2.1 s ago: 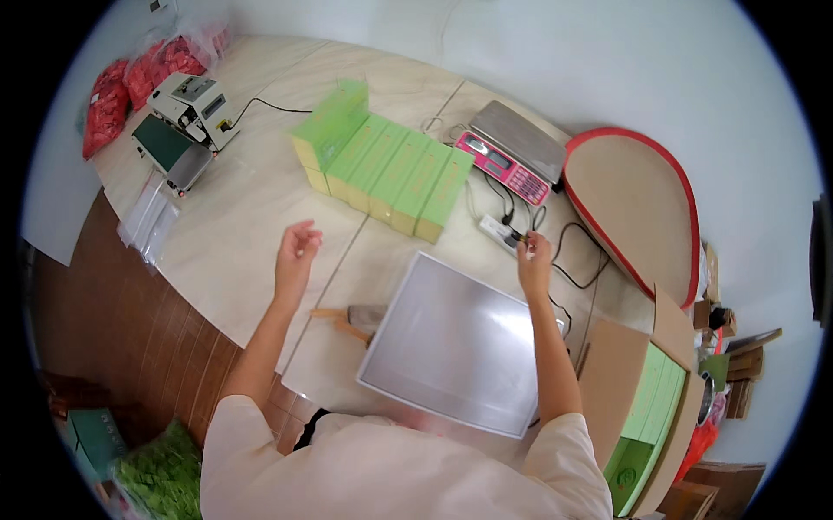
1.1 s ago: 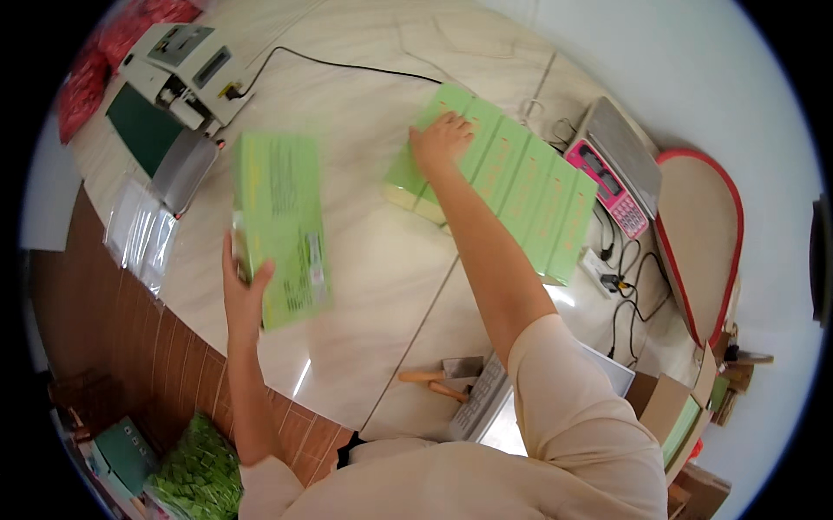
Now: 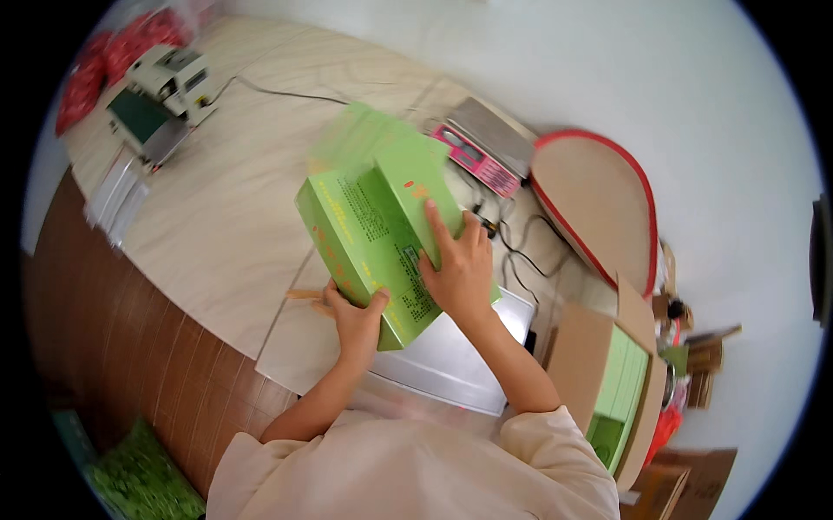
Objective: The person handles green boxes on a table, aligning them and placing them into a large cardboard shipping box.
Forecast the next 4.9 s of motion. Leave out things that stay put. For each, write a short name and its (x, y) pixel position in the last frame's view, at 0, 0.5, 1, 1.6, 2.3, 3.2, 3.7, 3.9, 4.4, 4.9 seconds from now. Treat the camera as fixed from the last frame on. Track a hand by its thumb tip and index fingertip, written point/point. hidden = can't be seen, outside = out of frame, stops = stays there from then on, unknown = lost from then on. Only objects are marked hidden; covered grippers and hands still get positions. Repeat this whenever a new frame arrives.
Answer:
green tea box: (364, 253) (449, 361) (453, 358) (457, 361) (481, 372) (431, 352) (460, 363) (440, 348) stops
green tea box: (429, 208) (477, 321) (477, 326) (472, 327) (493, 338) (444, 315) (478, 331) (458, 314) (461, 308) (467, 307)
left hand: (382, 290)/(341, 273) (477, 384)/(427, 366) (390, 341)/(352, 319) (419, 301)/(406, 295) (436, 310)/(434, 315) (383, 279)/(374, 286) (435, 295)/(426, 299) (407, 276)/(403, 284) (411, 273)/(409, 282) (349, 329)/(359, 321)
right hand: (432, 258)/(433, 204) (486, 352)/(482, 322) (551, 320)/(544, 306) (531, 346)/(526, 332) (561, 348)/(550, 338) (512, 332)/(498, 324) (532, 356)/(521, 351) (517, 339)/(507, 335) (517, 335)/(509, 331) (521, 276)/(509, 272)

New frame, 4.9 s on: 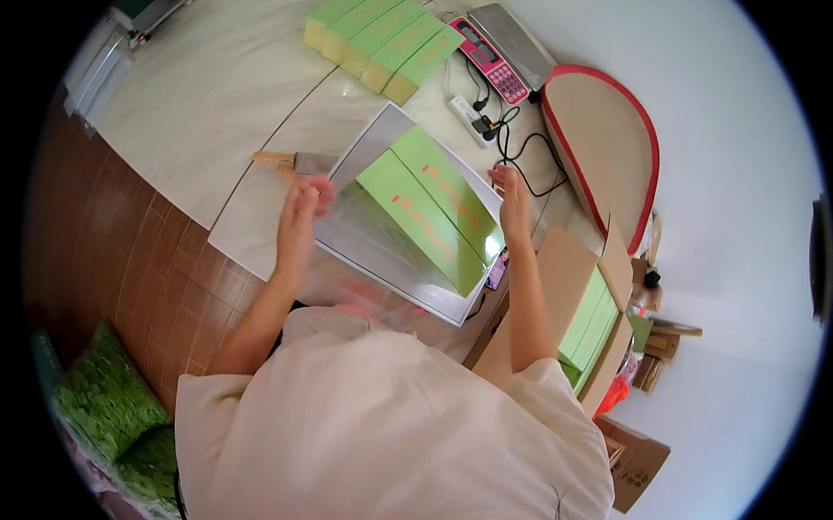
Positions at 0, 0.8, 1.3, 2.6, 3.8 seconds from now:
green tea box: (419, 225) (459, 211) (480, 202) (474, 190) (406, 259)
green tea box: (450, 192) (505, 216) (515, 230) (506, 227) (460, 226)
left hand: (310, 186)/(325, 181) (454, 234)/(433, 172) (448, 179)/(453, 159) (500, 154)/(503, 146) (429, 271)/(403, 225)
right hand: (517, 171)/(504, 167) (501, 232)/(527, 192) (554, 259)/(542, 230) (545, 214)/(543, 198) (487, 182)/(464, 168)

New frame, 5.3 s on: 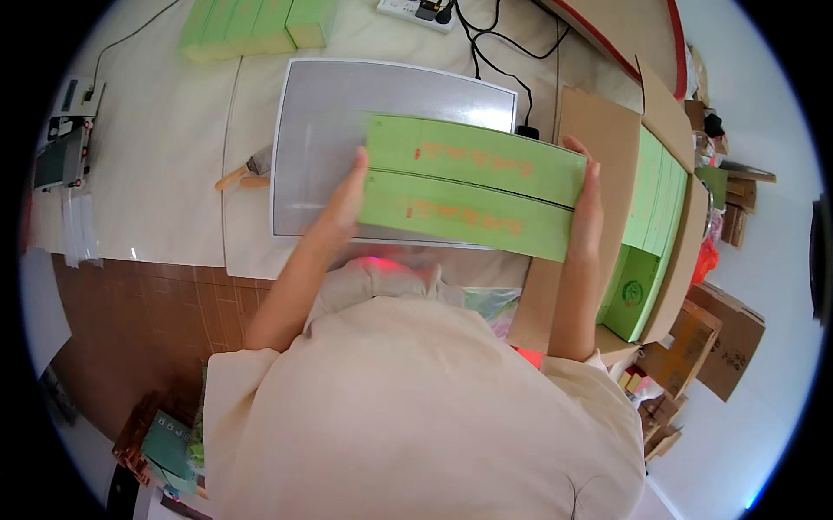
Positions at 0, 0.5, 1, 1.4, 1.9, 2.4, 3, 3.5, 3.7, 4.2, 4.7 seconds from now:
green tea box: (465, 216) (359, 199) (360, 194) (435, 206) (396, 197) (385, 194) (366, 118) stops
green tea box: (474, 160) (358, 142) (371, 131) (456, 155) (415, 144) (429, 142) (452, 112) stops
left hand: (351, 148)/(384, 159) (249, 154)/(275, 158) (220, 124)/(273, 120) (346, 113)/(383, 127) (248, 184)/(270, 166) (372, 188)/(343, 142) (332, 223)/(325, 129) (270, 223)/(292, 160) (275, 220)/(297, 161) (312, 202)/(296, 145) (343, 160)/(319, 87)
right hand: (600, 160)/(567, 139) (465, 123)/(449, 113) (488, 136)/(466, 125) (554, 181)/(533, 171) (531, 134)/(527, 119) (410, 165)/(428, 88) (431, 231)/(478, 148) (493, 203)/(487, 163) (490, 201)/(476, 166) (493, 194)/(479, 163) (503, 177)/(485, 136)

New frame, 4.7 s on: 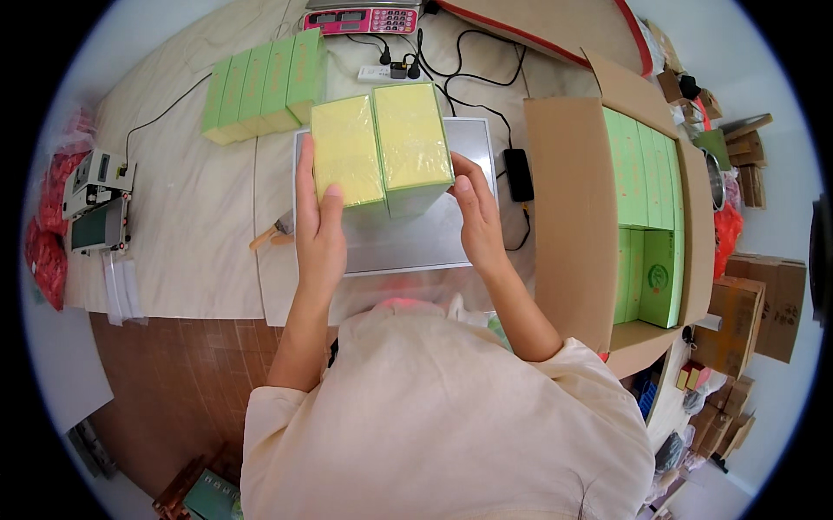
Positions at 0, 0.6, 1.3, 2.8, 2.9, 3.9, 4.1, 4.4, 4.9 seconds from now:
green tea box: (348, 156) (351, 163) (349, 279) (235, 308) (234, 317) (263, 313) (295, 301) (344, 322) (369, 312)
green tea box: (413, 143) (421, 145) (419, 271) (272, 234) (267, 240) (443, 146) (523, 167) (534, 187) (268, 221)
left hand: (332, 182)/(311, 138) (319, 167)/(330, 158) (349, 249)/(381, 242) (202, 335)/(218, 308) (203, 341)/(218, 316) (230, 331)/(244, 313) (281, 320)/(260, 291) (347, 341)/(335, 301) (382, 317)/(390, 297)
right hand: (459, 176)/(445, 152) (446, 143)/(434, 134) (460, 242)/(430, 239) (263, 258)/(228, 238) (257, 264)/(223, 247) (481, 92)/(439, 83) (522, 127)/(480, 110) (540, 162)/(509, 141) (251, 243)/(221, 209)

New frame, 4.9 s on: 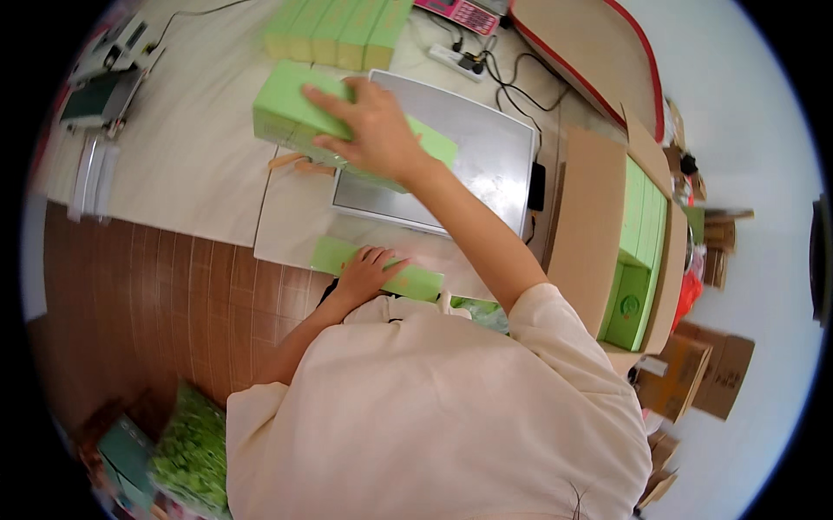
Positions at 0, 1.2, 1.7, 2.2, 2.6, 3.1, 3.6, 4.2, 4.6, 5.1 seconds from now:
green tea box: (345, 127) (507, 115) (497, 161) (470, 190) (462, 183) (418, 111) (449, 166) (461, 204) (441, 170) (486, 219)
left hand: (388, 278)/(405, 258) (392, 282)/(408, 255) (381, 276)/(398, 251) (386, 270)/(388, 249) (356, 256)/(362, 247) (355, 259)/(361, 250) (348, 244)/(353, 236) (433, 200)/(427, 187) (430, 195)/(396, 179) (418, 235)/(416, 231)
right hand: (324, 140)/(317, 87) (538, 82)/(504, 72) (532, 130)/(510, 124) (477, 198)/(482, 159) (474, 232)/(475, 181) (419, 144)/(425, 97) (456, 206)/(463, 156) (501, 206)/(473, 206) (452, 245)/(494, 180) (477, 250)/(486, 200)

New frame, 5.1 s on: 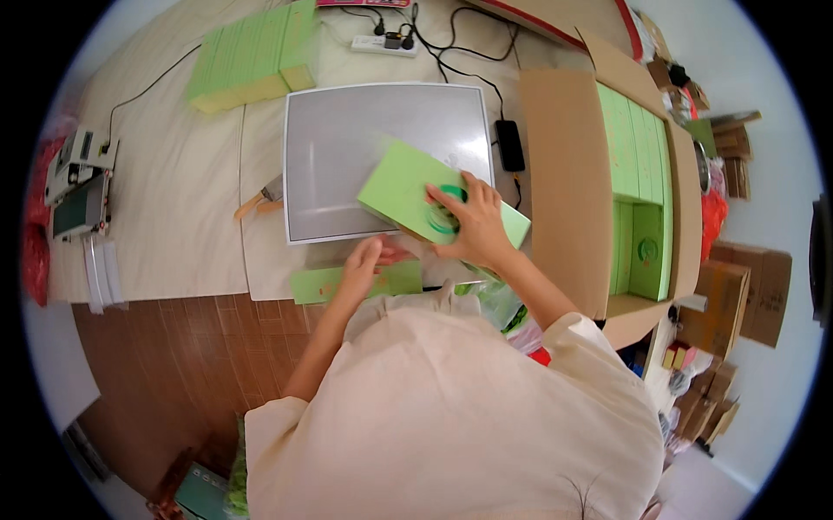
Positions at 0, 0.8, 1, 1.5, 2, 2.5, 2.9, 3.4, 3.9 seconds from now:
green tea box: (440, 208) (318, 126) (298, 118) (361, 161) (479, 213) (567, 264) (665, 277) (660, 254) (650, 252)
left hand: (379, 243)/(381, 236) (313, 292)/(315, 281) (310, 311)/(310, 300) (311, 310)/(311, 298) (401, 224)/(404, 204) (547, 241)/(530, 195) (557, 255)/(562, 237) (440, 235)/(444, 227) (445, 227)/(448, 219)
right hand: (441, 243)/(432, 189) (330, 152)/(318, 109) (302, 134)/(295, 96) (368, 180)/(363, 136) (517, 205)/(490, 193) (590, 270)/(569, 250) (687, 282)/(675, 267) (665, 249)/(677, 226) (646, 254)/(665, 239)

